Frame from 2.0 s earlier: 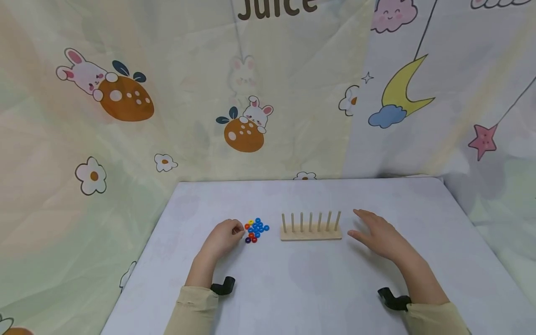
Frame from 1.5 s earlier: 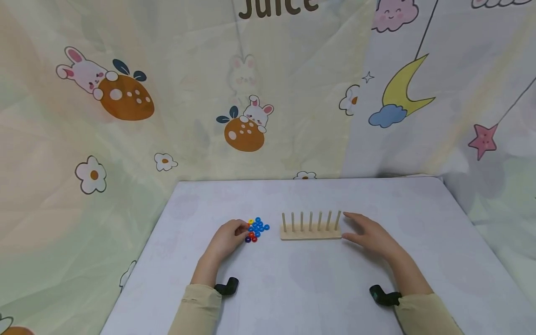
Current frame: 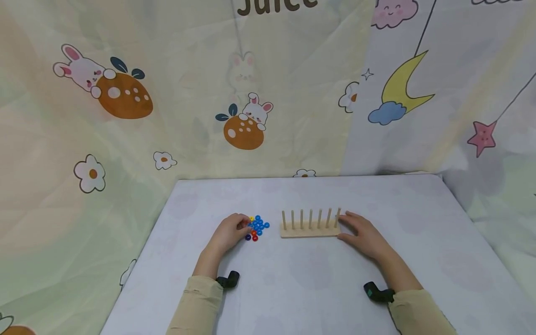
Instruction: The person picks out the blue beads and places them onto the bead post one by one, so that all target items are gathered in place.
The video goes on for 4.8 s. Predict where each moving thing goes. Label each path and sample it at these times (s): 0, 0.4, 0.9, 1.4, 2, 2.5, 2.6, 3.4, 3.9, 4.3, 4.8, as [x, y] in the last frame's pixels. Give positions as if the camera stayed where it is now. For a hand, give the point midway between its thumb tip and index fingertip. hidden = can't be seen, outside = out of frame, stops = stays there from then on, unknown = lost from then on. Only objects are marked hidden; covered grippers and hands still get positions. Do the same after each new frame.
blue bead: [251, 225] [254, 219] [272, 210] [282, 210] [284, 214] [285, 221] [285, 222] [285, 226] stops
left hand: [252, 227] [257, 220] [274, 212] [285, 212] [286, 216] [287, 223] [287, 225] [288, 227] [287, 230] [287, 230] [265, 215]

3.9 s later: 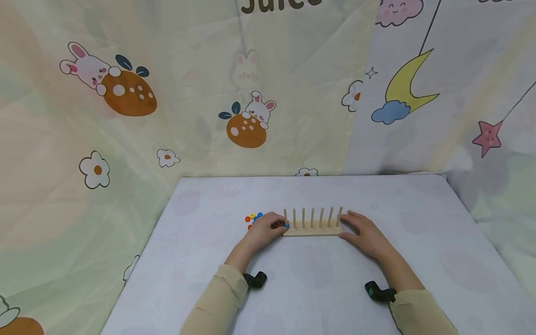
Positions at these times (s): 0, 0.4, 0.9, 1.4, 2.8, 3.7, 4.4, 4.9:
blue bead: [260, 215] [260, 215] [260, 215] [260, 215] [260, 213] [260, 208] [265, 202] [274, 201]
left hand: [289, 228] [289, 228] [267, 214] [254, 214] [263, 215] [263, 211] [269, 206] [278, 202]

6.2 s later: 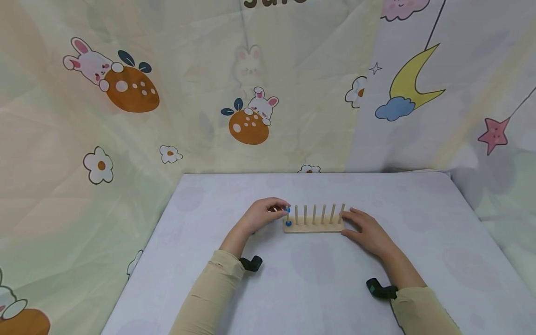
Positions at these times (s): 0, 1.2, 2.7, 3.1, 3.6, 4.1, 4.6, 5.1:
blue bead: [287, 210] [288, 221] stops
blue bead: hidden hidden [256, 215] [256, 215] [256, 215] [255, 213] [259, 207] [269, 200]
left hand: [290, 211] [290, 224] [256, 216] [257, 215] [258, 215] [258, 215] [261, 209] [272, 203]

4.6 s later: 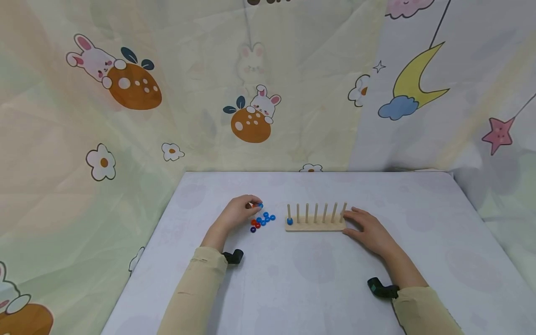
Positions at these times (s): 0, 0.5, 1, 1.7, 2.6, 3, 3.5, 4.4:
blue bead: [260, 206] [271, 199] [285, 201] [289, 207] [290, 215] stops
left hand: [263, 208] [274, 201] [287, 202] [291, 208] [292, 218] [291, 220] [289, 217] [260, 215]

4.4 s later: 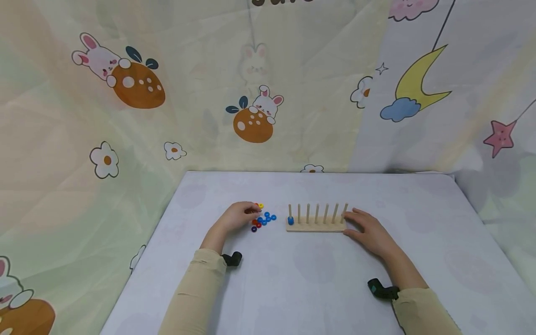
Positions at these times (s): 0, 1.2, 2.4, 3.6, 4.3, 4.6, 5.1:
blue bead: [260, 220] [259, 215] [256, 209] [269, 199] [287, 201] [289, 203] [290, 209]
left hand: [262, 215] [262, 216] [259, 212] [271, 201] [290, 202] [292, 204] [293, 210]

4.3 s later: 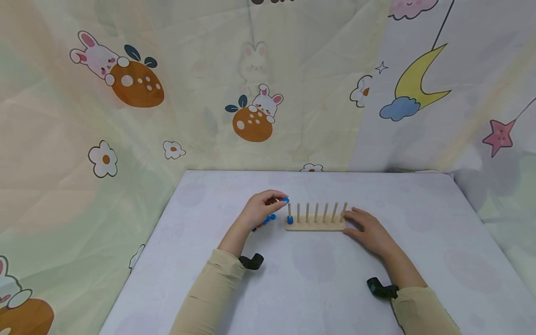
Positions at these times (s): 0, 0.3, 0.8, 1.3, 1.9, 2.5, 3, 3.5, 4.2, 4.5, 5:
blue bead: [286, 200] [288, 202] [290, 209] [290, 213] stops
left hand: [289, 201] [291, 203] [292, 209] [292, 214] [291, 218] [271, 219] [258, 223] [261, 222] [262, 215] [264, 222] [266, 223]

